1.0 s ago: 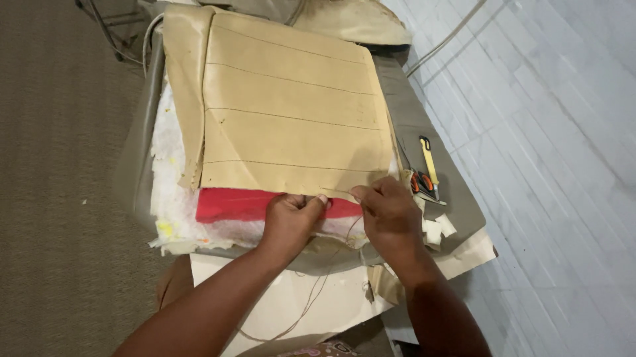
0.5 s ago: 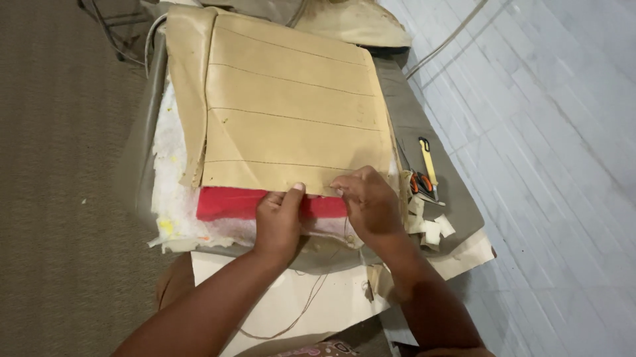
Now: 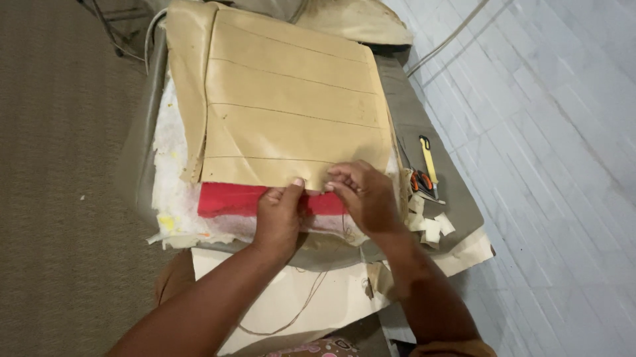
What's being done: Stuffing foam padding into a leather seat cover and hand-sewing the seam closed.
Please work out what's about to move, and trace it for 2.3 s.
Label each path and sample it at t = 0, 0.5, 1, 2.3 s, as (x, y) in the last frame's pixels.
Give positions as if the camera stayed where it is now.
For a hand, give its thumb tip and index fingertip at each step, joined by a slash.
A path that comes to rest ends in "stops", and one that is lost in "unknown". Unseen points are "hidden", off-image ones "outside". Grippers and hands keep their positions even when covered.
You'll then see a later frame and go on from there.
sewing needle with brown thread: (326, 190) (297, 177) (288, 297) (316, 297)
left hand: (302, 184)/(303, 199) (302, 188)/(311, 189) (310, 183)/(301, 203) (281, 177)/(293, 210)
right hand: (327, 184)/(328, 174) (307, 180)/(306, 174) (279, 272)/(274, 274) (320, 316)/(312, 294)

